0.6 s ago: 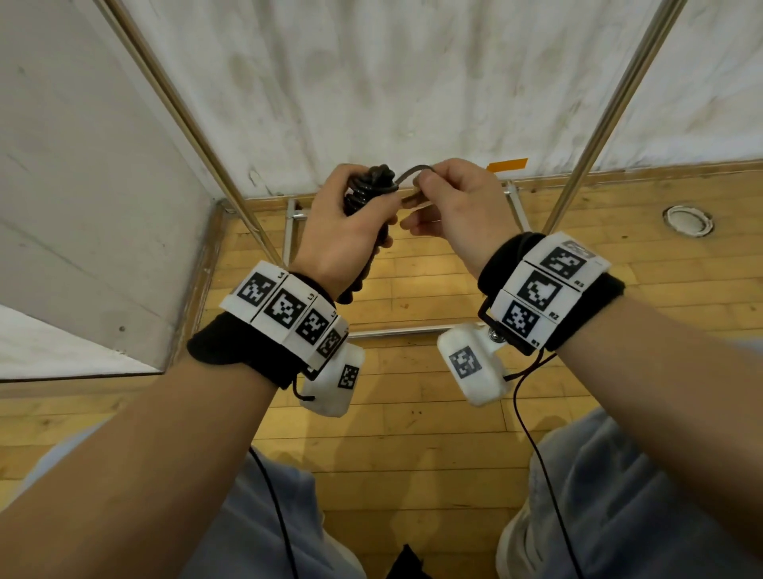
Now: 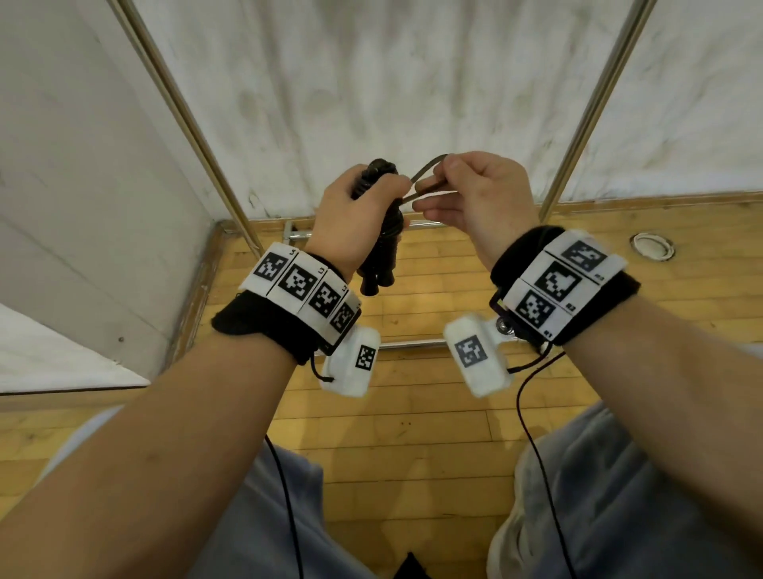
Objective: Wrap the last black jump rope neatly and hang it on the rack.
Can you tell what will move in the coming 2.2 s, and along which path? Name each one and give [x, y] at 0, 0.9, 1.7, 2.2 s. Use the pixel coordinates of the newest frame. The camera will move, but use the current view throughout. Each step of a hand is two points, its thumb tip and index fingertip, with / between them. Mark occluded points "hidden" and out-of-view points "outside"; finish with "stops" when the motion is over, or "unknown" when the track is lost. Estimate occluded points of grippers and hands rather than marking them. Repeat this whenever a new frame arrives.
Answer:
bundled black jump rope: [380, 227] [553, 70] outside hidden
left hand: [406, 183]/[398, 189] outside outside unknown
right hand: [446, 163]/[430, 176] outside unknown

